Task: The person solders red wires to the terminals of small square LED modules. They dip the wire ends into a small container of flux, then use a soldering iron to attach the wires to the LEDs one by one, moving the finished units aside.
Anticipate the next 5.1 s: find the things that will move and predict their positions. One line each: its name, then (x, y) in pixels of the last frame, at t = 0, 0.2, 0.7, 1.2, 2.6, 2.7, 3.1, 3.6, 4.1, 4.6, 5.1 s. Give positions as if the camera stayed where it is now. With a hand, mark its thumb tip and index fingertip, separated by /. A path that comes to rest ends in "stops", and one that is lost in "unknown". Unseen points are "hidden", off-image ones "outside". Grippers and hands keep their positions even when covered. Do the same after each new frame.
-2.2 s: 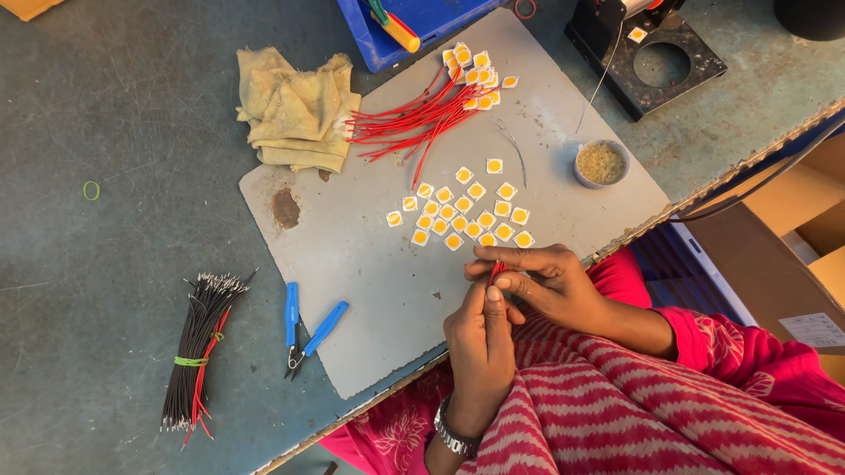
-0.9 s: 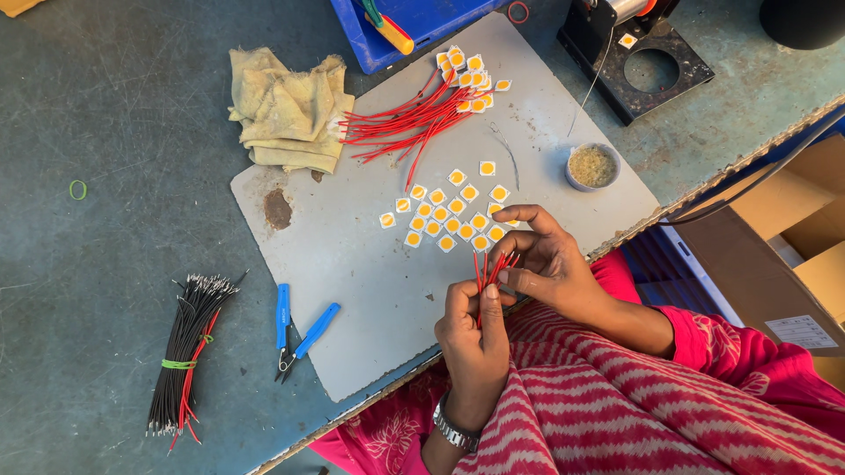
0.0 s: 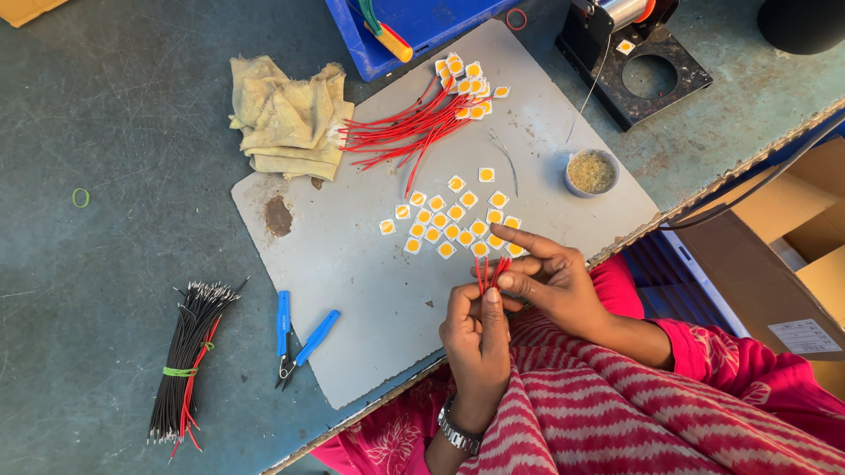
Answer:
small bunch of red wires: (490, 278) (493, 278) (496, 283) (490, 284) (477, 252) (466, 259) (440, 294) (429, 287) (446, 276) (461, 254) (469, 245)
left hand: (492, 292)/(499, 295) (495, 296)/(503, 298) (499, 299)/(505, 292) (489, 300)/(493, 295) (470, 278)/(461, 269) (463, 281)/(451, 271) (443, 308)/(436, 300) (437, 307)/(430, 304) (439, 305)/(427, 284) (464, 290)/(462, 270) (471, 263)/(480, 263)
right hand: (503, 282)/(493, 227) (505, 281)/(494, 230) (502, 285)/(486, 237) (496, 291)/(477, 267) (484, 262)/(462, 253) (476, 264)/(452, 259) (456, 291)/(429, 292) (442, 292)/(412, 289) (450, 288)/(432, 309) (470, 265)/(451, 285) (475, 251)/(454, 241)

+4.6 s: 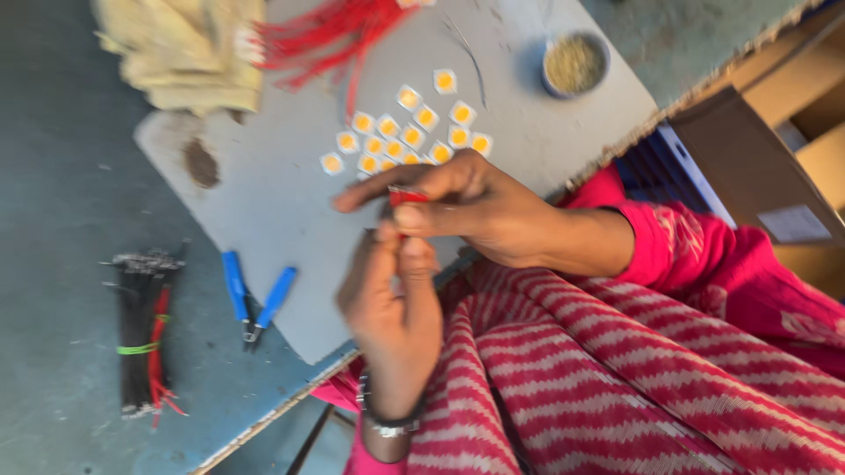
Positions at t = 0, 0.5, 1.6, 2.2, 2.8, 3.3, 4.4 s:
small bunch of red wires: (404, 202) (422, 183) (396, 241) (408, 272) (398, 230) (407, 222) (410, 252)
left hand: (412, 243)/(409, 219) (422, 207)/(436, 204) (390, 266)/(411, 257) (415, 279)/(431, 274) (396, 248)/(415, 249) (406, 239)/(423, 243) (416, 260)/(423, 242)
right hand: (413, 216)/(396, 240) (431, 189)/(407, 178) (417, 248)/(389, 217) (422, 262)/(403, 244) (413, 231)/(399, 226) (420, 218)/(405, 219) (421, 238)/(404, 222)

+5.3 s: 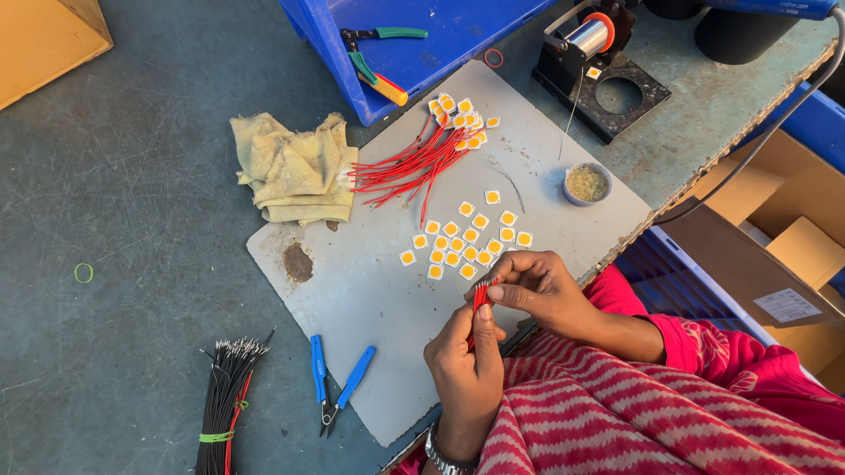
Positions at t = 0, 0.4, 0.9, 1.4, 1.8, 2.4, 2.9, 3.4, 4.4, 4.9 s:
small bunch of red wires: (479, 298) (481, 292) (487, 295) (471, 330) (521, 314) (537, 320) (534, 320) (535, 322) (522, 334) (536, 324)
small round flux container: (586, 185) (586, 185) (586, 185) (580, 187) (544, 250) (541, 291) (543, 297) (541, 309) (553, 281) (550, 295)
left hand: (485, 307)/(493, 315) (486, 305)/(493, 298) (489, 310)/(495, 303) (467, 336)/(470, 321) (513, 322)/(518, 342) (523, 323)/(524, 354) (520, 322)/(521, 352) (523, 324)/(526, 347) (519, 334)/(511, 343) (532, 332)/(527, 353)
right hand: (496, 293)/(492, 295) (496, 294)/(483, 263) (510, 295)/(494, 264) (568, 223)/(602, 137) (548, 274)/(581, 200) (552, 306)/(600, 242) (549, 308)/(603, 250) (546, 311)/(602, 278) (552, 302)/(611, 236) (555, 316)/(604, 246)

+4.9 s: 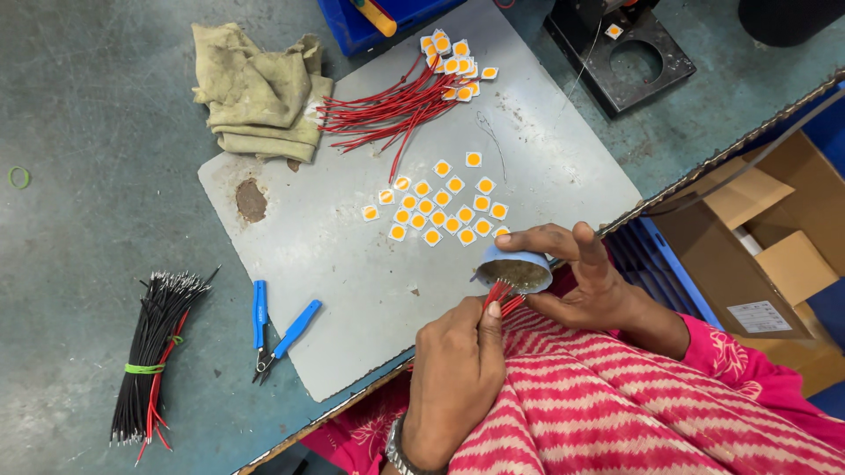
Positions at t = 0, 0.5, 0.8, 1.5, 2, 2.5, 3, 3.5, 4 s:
small bunch of red wires: (499, 298) (516, 310) (516, 309) (504, 308) (499, 305) (499, 305) (488, 302) stops
small round flux container: (515, 269) (511, 281) (507, 281) (521, 270) (524, 272) (531, 256) (524, 256) (517, 262) (516, 273)
left hand: (494, 305)/(486, 326) (503, 296)/(497, 330) (502, 294)/(497, 332) (486, 299)/(483, 332) (482, 295)/(478, 331) (486, 298)/(481, 325) (479, 304)/(481, 303) (475, 307)/(474, 315) (481, 311)/(473, 325)
right hand: (523, 292)/(582, 224) (516, 292)/(584, 251) (519, 294)/(578, 257) (520, 291)/(593, 232) (528, 285)/(599, 239) (537, 280)/(611, 206) (527, 284)/(591, 204) (524, 288)/(583, 211) (522, 296)/(585, 230)

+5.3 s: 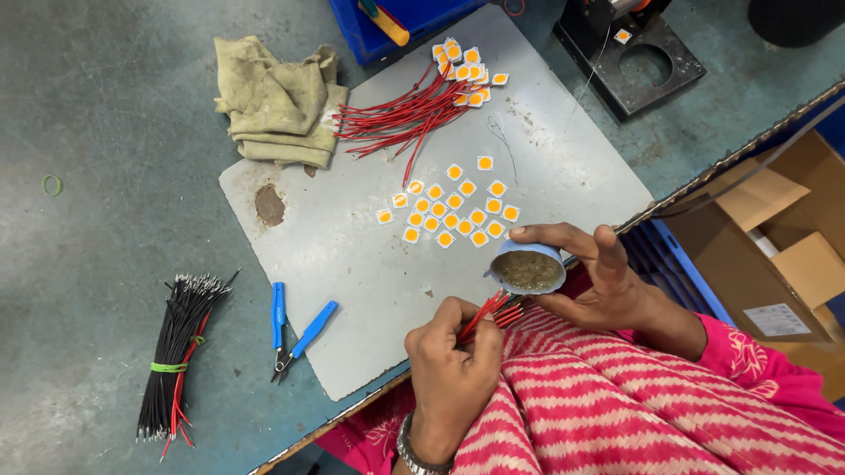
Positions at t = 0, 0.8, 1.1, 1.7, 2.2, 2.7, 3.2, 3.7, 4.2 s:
small bunch of red wires: (490, 311) (484, 306) (484, 303) (510, 290) (518, 290) (523, 288) (527, 292) (521, 291) (494, 299)
small round flux container: (527, 268) (523, 270) (524, 267) (517, 272) (518, 278) (515, 279) stops
left hand: (484, 315)/(480, 326) (490, 307)/(478, 298) (492, 304)/(483, 305) (521, 290)/(502, 303) (529, 294)/(507, 305) (536, 289)/(515, 296) (539, 291)/(516, 299) (532, 292)/(510, 304) (509, 298)/(488, 316)
right hand: (533, 294)/(598, 228) (533, 295)/(592, 229) (531, 292)/(594, 224) (526, 300)/(583, 228) (530, 311)/(578, 212) (529, 312)/(572, 213) (526, 310)/(569, 216) stops

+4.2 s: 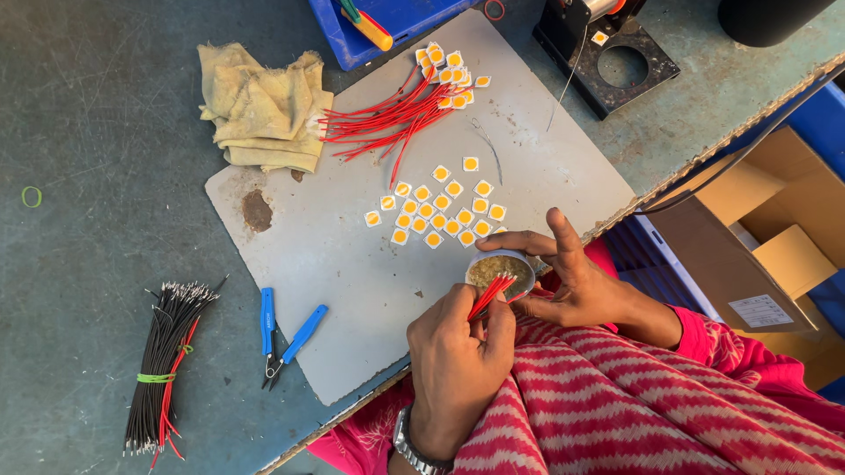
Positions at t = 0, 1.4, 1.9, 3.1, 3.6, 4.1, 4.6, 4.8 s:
small bunch of red wires: (486, 298) (454, 293) (448, 293) (400, 304) (405, 302) (407, 313) (428, 326) (437, 323)
small round flux container: (500, 276) (507, 268) (515, 268) (589, 132) stops
blue-handled soldering iron: hidden hidden hidden hidden hidden hidden (573, 221) (564, 244)
square white and yellow LED module: (500, 231) (500, 231) (500, 231) (500, 231) (500, 231) (500, 231) (500, 231) (478, 263)
left hand: (501, 297)/(480, 316) (470, 288)/(467, 300) (462, 288)/(456, 315) (411, 297)/(404, 295) (419, 296)/(411, 293) (418, 307)/(410, 300) (439, 314)/(431, 304) (447, 316)/(438, 304)
right hand: (514, 307)/(554, 213) (520, 295)/(566, 196) (527, 295)/(579, 191) (691, 77)/(747, 33) outside unknown

